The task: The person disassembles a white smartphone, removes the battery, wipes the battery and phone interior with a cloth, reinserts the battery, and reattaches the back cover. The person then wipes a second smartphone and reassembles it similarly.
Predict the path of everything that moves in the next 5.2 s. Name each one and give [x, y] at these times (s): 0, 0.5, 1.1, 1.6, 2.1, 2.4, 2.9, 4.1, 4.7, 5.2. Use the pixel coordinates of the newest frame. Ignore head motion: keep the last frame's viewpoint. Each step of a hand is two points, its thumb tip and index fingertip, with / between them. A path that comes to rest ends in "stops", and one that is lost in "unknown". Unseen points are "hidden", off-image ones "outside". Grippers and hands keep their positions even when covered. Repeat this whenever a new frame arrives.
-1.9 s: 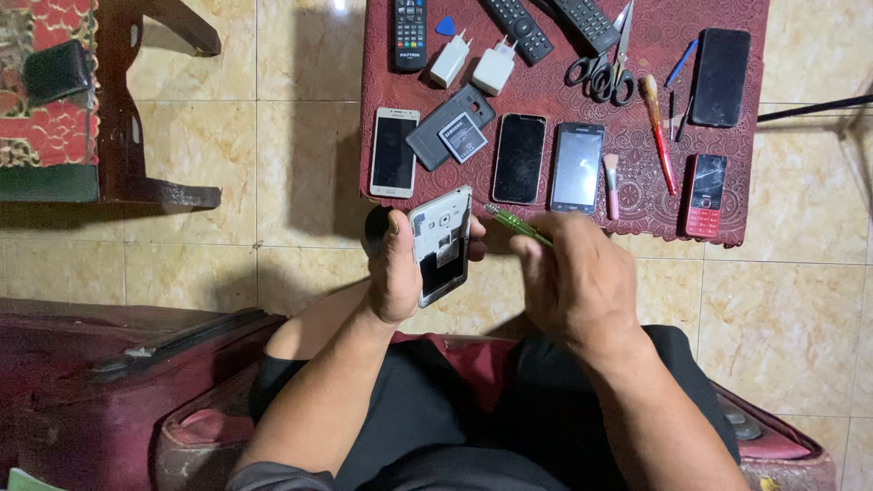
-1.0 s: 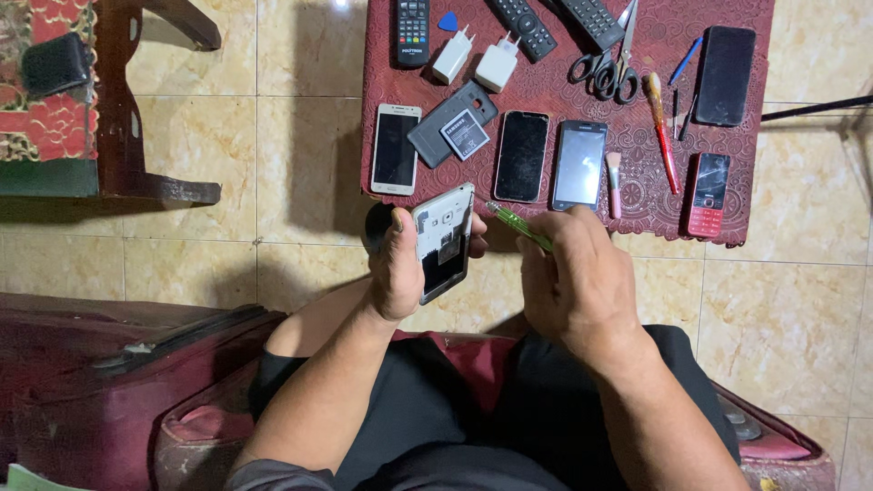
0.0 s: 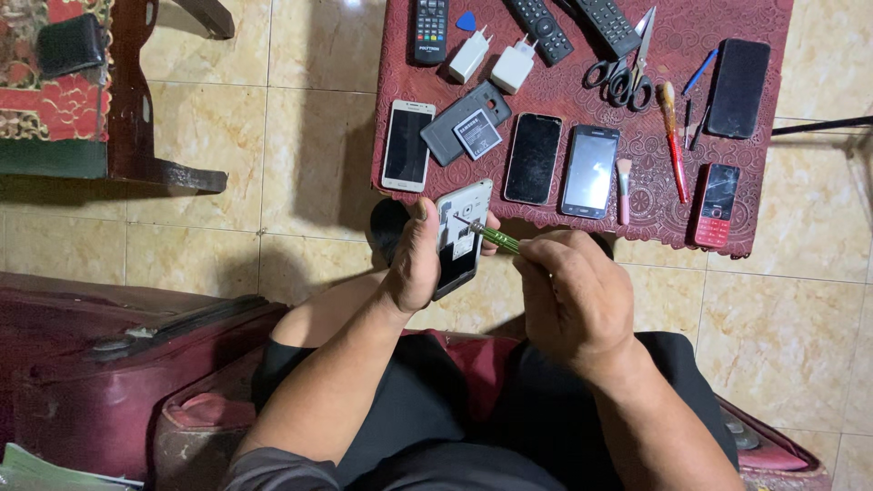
left hand: [418, 202]/[487, 213] [426, 207]/[493, 222] [426, 210]/[493, 214] [431, 214]/[488, 200] stops
right hand: [523, 253]/[529, 245] [523, 252]/[528, 244] [533, 251]/[519, 235] [519, 251]/[529, 233] [523, 256]/[520, 249] [518, 247]/[519, 234] [503, 255]/[518, 240] stops

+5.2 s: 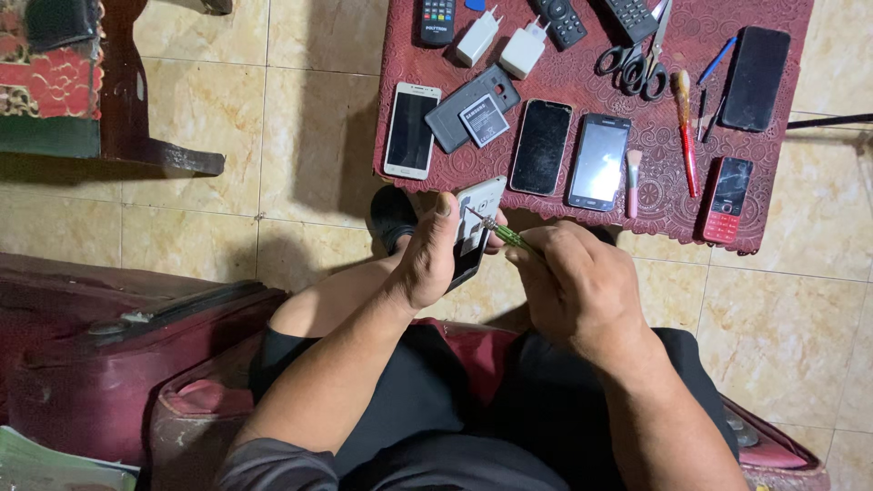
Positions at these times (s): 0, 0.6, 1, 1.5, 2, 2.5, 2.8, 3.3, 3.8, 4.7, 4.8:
white smartphone with open back: [475, 229] [481, 229] [437, 210] [411, 196] [424, 199] [420, 197] [426, 200] [480, 240] [471, 209] [349, 161] [330, 161]
green screwdriver: [506, 233] [506, 237] [608, 235] [681, 233] hidden hidden hidden [717, 181] stops
small pink brush: [632, 183] [632, 183] [632, 183] [632, 183] [632, 183] [632, 183] [655, 163] [577, 205] [522, 233] [676, 133] [676, 138]
left hand: [440, 200]/[498, 208] [447, 203]/[508, 211] [372, 172]/[466, 164] [338, 154]/[435, 162] [356, 138]/[446, 146] [354, 138]/[442, 144] [366, 138]/[450, 148] [456, 187]/[513, 207] [425, 153]/[498, 185] [257, 122]/[364, 109] [238, 125]/[343, 110]
right hand: [512, 252]/[524, 241] [517, 248]/[519, 242] [604, 239]/[612, 231] [690, 242]/[694, 236] [686, 176]/[700, 167] [646, 175]/[664, 182] [657, 173]/[675, 175] [572, 193]/[576, 179] [525, 243]/[507, 228] [681, 144]/[699, 135] [641, 141]/[653, 123]

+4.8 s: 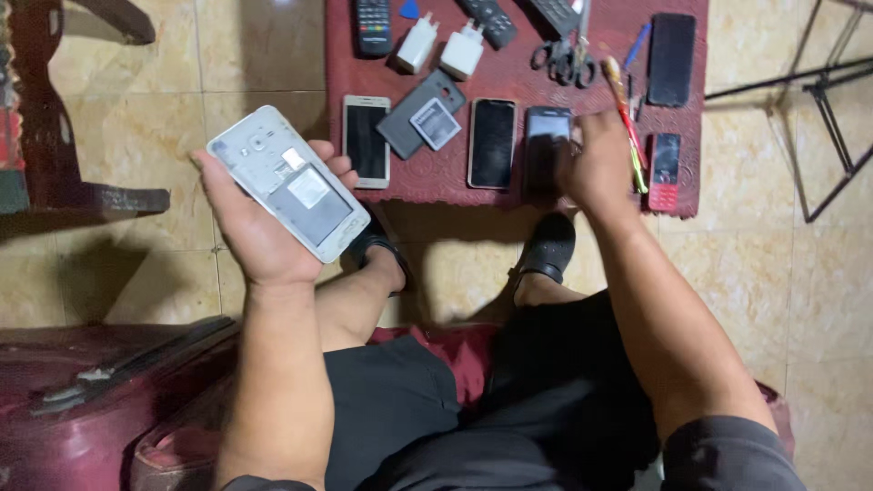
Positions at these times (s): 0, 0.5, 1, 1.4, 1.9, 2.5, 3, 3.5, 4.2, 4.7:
white smartphone with open back: [289, 184] [306, 170] [371, 174] [388, 170] [419, 156] [444, 147] stops
small pink brush: [597, 138] [608, 160] stops
Samsung phone battery: [435, 124] [424, 125] [448, 130] [470, 135] [545, 310] [583, 389] [525, 394] [490, 400] [439, 410] [349, 362]
white cloth: outside outside outside outside outside outside [648, 478] [495, 476] [452, 343] [522, 366]
left hand: [190, 157]/[298, 133] [232, 139]/[321, 133] [342, 133]/[380, 143] [379, 137]/[387, 146] [407, 140]/[398, 122] [583, 350]/[597, 353] [529, 372]/[541, 362] [491, 445]/[497, 438] [427, 380]/[459, 341] [347, 330]/[382, 326]
right hand: [568, 142]/[575, 126] [431, 151]/[444, 103] [436, 145]/[437, 124] [476, 136]/[478, 124] [551, 305]/[542, 286] [606, 399]/[605, 381] outside/[659, 478] outside/[508, 472] [448, 401]/[461, 349] [530, 413]/[534, 375]

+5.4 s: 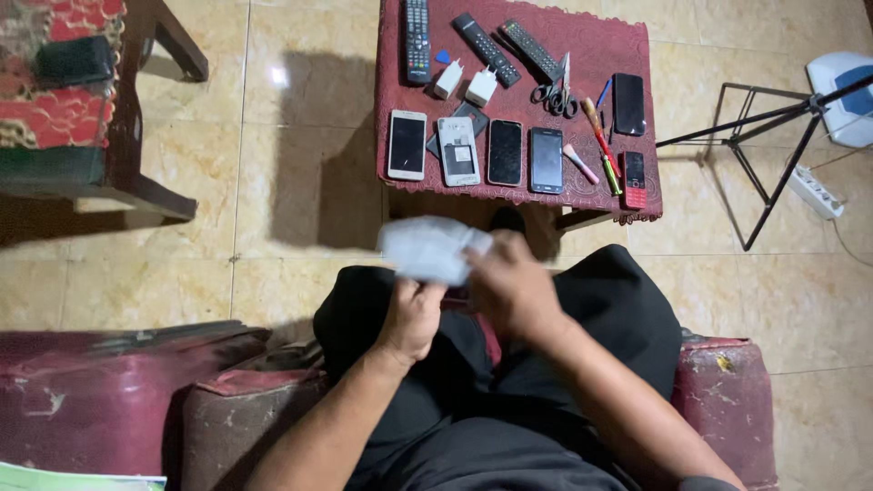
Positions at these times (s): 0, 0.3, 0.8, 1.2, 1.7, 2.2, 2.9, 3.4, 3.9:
Samsung phone battery: hidden hidden hidden hidden [422, 269] [433, 265] [428, 267] [419, 273] [439, 275]
white cloth: [434, 250] [430, 244] [425, 232] [446, 238] [456, 252] [460, 278] [482, 231] [460, 251] [475, 243]
left hand: [444, 267]/[459, 253] [426, 261]/[440, 242] [444, 275]/[469, 296] [423, 263]/[447, 261] [419, 259]/[434, 250] [438, 273]/[444, 241] [404, 239]/[448, 253] [393, 247]/[431, 245] [435, 259]/[440, 251]
right hand: [483, 285]/[467, 252] [458, 302]/[444, 262] [450, 274]/[448, 249] [438, 301]/[436, 279] [456, 284]/[453, 274] [438, 320]/[436, 310] [491, 256]/[493, 218] [476, 279]/[474, 251] [494, 268]/[492, 243]

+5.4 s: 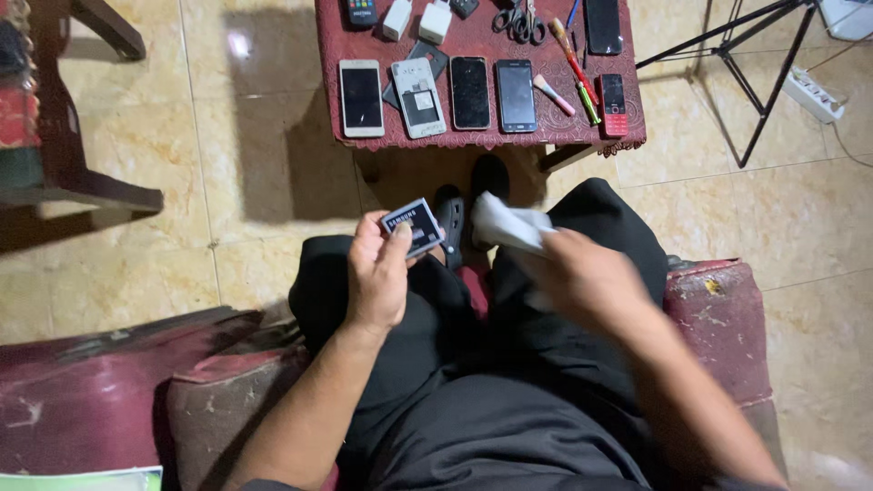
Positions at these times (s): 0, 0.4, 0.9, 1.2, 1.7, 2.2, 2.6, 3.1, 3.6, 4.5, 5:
white smartphone with open back: [417, 97] [417, 97] [417, 97] [417, 97] [417, 97] [406, 137] [408, 131] [416, 128] [426, 102] [418, 107] [418, 110]
Samsung phone battery: [412, 228] [426, 228] [486, 234] [476, 185] [463, 140] [428, 161] [429, 152] [442, 141] [439, 146] [432, 147] [427, 130]
white cloth: [509, 226] [695, 342] [695, 342] [695, 342] hidden hidden hidden hidden hidden hidden hidden
left hand: [404, 224]/[404, 218] [415, 230]/[413, 217] [479, 243]/[482, 232] [469, 195]/[468, 183] [460, 147]/[470, 139] [403, 157]/[397, 157] [403, 153]/[402, 157] [421, 156]/[423, 140] [402, 104]/[429, 102] [391, 105]/[422, 106] [391, 107]/[422, 109]
right hand: [535, 273]/[547, 256] [691, 359]/[706, 327] [498, 243]/[487, 234] [493, 212]/[497, 209] [473, 154]/[468, 148] [437, 162]/[433, 167] [436, 154]/[432, 161] [455, 140]/[453, 151] [452, 144]/[451, 158] [443, 139]/[440, 145] [439, 144]/[436, 117]

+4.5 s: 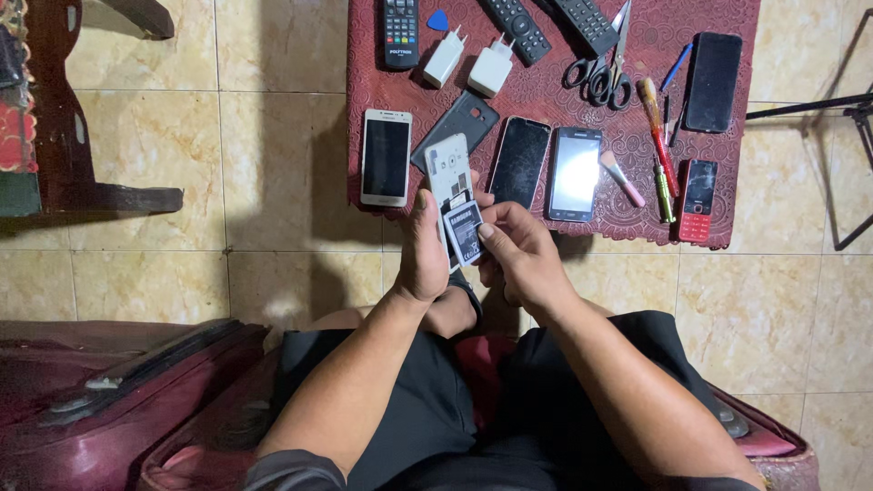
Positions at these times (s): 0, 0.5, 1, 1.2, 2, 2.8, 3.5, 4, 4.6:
Samsung phone battery: [467, 233] [461, 228] [453, 227] [453, 227] [454, 228] [452, 226] [454, 229] [453, 222] [448, 216]
left hand: [417, 192]/[465, 169] [417, 192]/[464, 173] [404, 187]/[459, 172] [408, 188]/[464, 175] [410, 188]/[467, 179] [414, 184]/[458, 185] [418, 191]/[463, 194] [435, 188]/[467, 178] [421, 179]/[462, 169]
right hand: [483, 226]/[478, 229] [473, 253]/[476, 207] [465, 259]/[475, 209] [470, 257]/[476, 212] [469, 254]/[481, 223] [467, 259]/[465, 233] [463, 261]/[460, 243] [496, 217]/[498, 218] [470, 242]/[476, 221]

